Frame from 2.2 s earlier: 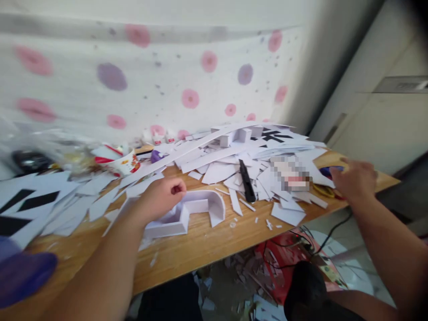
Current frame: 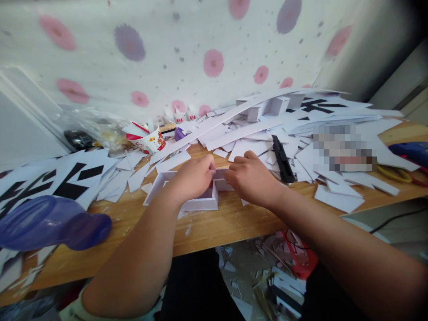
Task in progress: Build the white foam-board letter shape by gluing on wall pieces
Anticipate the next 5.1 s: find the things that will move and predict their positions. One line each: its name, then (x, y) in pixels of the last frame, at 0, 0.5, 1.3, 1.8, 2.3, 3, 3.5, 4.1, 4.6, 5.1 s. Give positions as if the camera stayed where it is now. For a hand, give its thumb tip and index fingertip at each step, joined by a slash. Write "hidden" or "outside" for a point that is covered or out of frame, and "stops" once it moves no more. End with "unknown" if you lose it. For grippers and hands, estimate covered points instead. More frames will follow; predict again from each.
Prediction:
left hand: (210, 171)/(212, 176) (208, 177)/(216, 172) (208, 180)/(218, 173) (207, 182)/(216, 175) (207, 181)/(217, 174) (206, 181)/(217, 174) (208, 180)/(214, 181) (231, 178)/(235, 180) (228, 177)/(236, 179) (216, 164)/(228, 169)
right hand: (232, 178)/(235, 184) (233, 177)/(235, 184) (230, 178)/(233, 183) (229, 178)/(236, 184) (234, 177)/(236, 185) (232, 177)/(235, 185) (230, 176)/(230, 177) (278, 191)/(275, 193) (273, 201)/(271, 202) (277, 157)/(270, 152)

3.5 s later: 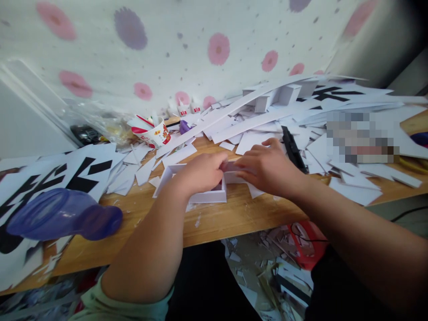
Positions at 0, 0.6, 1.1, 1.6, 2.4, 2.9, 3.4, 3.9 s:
short white foam-board strip: (179, 155) (179, 155) (179, 155) (179, 155) (179, 155) (179, 155) (175, 160) (175, 140)
long white foam-board strip: (217, 118) (217, 118) (217, 118) (217, 118) (203, 118) (189, 127) (219, 124) (219, 124)
left hand: (216, 172)/(222, 173) (241, 170)/(245, 171) (237, 169)/(245, 171) (226, 156)/(237, 161) (229, 163)/(239, 164) (232, 164)/(238, 163) (204, 159)/(212, 152) (208, 157)/(219, 151)
right hand: (240, 168)/(239, 169) (290, 182)/(286, 184) (284, 192)/(282, 194) (287, 148)/(280, 142) (218, 122)/(213, 114) (204, 134)/(195, 130) (185, 161)/(174, 154) (181, 149)/(175, 135)

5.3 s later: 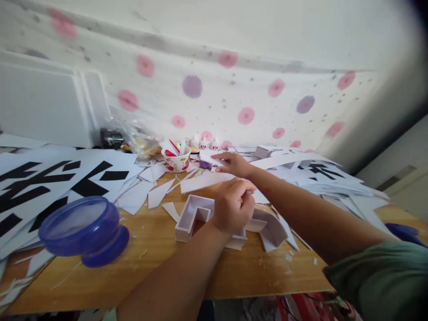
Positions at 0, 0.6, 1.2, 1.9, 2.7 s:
short white foam-board strip: (213, 158) (317, 246) (341, 313) (324, 304) outside
left hand: (243, 189)/(254, 191) (289, 226)/(294, 210) (332, 266)/(298, 275) (348, 301)/(309, 291) outside
right hand: (214, 168)/(211, 155) (326, 267)/(313, 238) outside outside outside

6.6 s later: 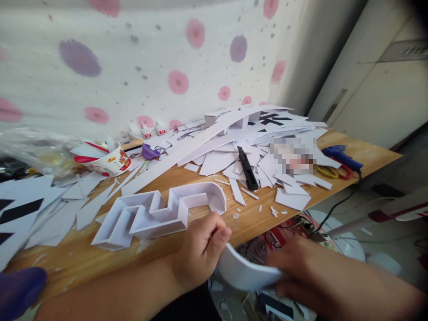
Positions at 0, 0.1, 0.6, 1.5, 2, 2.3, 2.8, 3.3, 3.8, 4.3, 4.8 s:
short white foam-board strip: (246, 271) (262, 234) (224, 219) (221, 215) (237, 214) (246, 218) (246, 288) (229, 214) (218, 217) (216, 225) (214, 227)
left hand: (224, 229)/(221, 244) (214, 219)/(216, 223) (199, 193)/(209, 191) (204, 201)/(213, 197) (216, 216)/(212, 209) (217, 212)/(208, 207) (247, 288)/(241, 254) (205, 198)/(214, 193) (200, 198)/(216, 194) (200, 199)/(216, 202) (204, 201)/(218, 200)
right hand: (277, 283)/(278, 292) (282, 256)/(276, 261) (254, 236)/(225, 215) (249, 229)/(226, 211) (255, 217)/(254, 215) (286, 246)/(261, 218) (253, 305)/(230, 277) (246, 222)/(231, 205) (233, 227)/(218, 205) (227, 240)/(211, 208) (212, 251)/(209, 210)

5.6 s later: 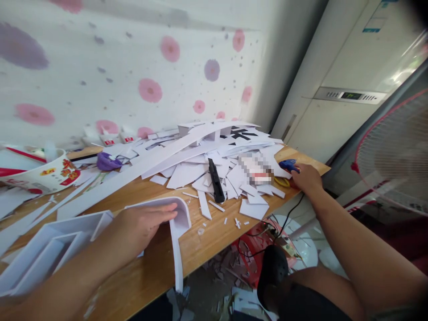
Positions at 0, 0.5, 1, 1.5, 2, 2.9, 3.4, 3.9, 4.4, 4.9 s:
black utility knife: (216, 181) (216, 181) (219, 185) (233, 190) (231, 200) (209, 202) (203, 201) (254, 164) (215, 198) (197, 195)
short white foam-board strip: (176, 245) (175, 249) (178, 249) (177, 250) (179, 249) (179, 251) (178, 251) (178, 250) (190, 242) (192, 226)
left hand: (161, 219)/(180, 214) (161, 218)/(180, 217) (161, 218)/(178, 216) (163, 219)/(180, 217) (166, 220)/(179, 215) (173, 223)/(183, 213) (174, 222)/(183, 214) (167, 222)/(181, 219) (168, 228)/(178, 229) (179, 249)/(169, 248)
right hand: (293, 171)/(292, 167) (246, 179)/(236, 174) (223, 186)/(217, 180) (223, 196)/(229, 180) (206, 230)/(213, 216) (175, 235)/(196, 219) (172, 222)/(191, 220) (221, 173)/(226, 168) (218, 193)/(209, 191) (203, 249)/(196, 211)

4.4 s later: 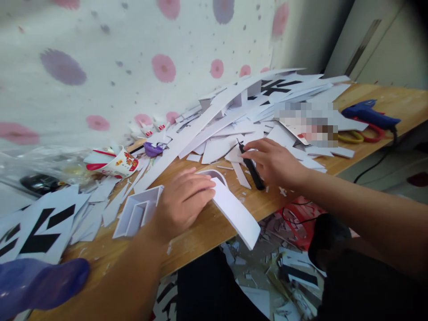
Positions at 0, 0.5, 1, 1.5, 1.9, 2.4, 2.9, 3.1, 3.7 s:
black utility knife: (251, 166) (230, 164) (230, 164) (230, 164) (230, 164) (230, 164) (230, 164) (230, 164) (238, 159)
short white foam-board strip: (231, 208) (230, 193) (228, 211) (216, 224) (214, 205) (211, 203) (198, 188) (206, 201) (201, 189)
small white foam-board offcut: hidden hidden hidden (242, 223) (246, 200) (242, 197) (256, 149) (255, 148) (233, 153)
left hand: (208, 196)/(217, 197) (221, 214)/(212, 213) (231, 247)/(213, 212) (227, 270)/(204, 225) (230, 234)/(213, 201) (226, 229)/(211, 194) (216, 199)/(191, 166) (227, 214)/(206, 178) (205, 188)/(199, 192)
right hand: (253, 160)/(242, 160) (245, 214)/(232, 180) (254, 229)/(232, 198) (248, 253)/(225, 203) (245, 225)/(226, 188) (240, 223)/(224, 183) (243, 166)/(247, 141) (252, 142)/(260, 121) (242, 161)/(237, 147)

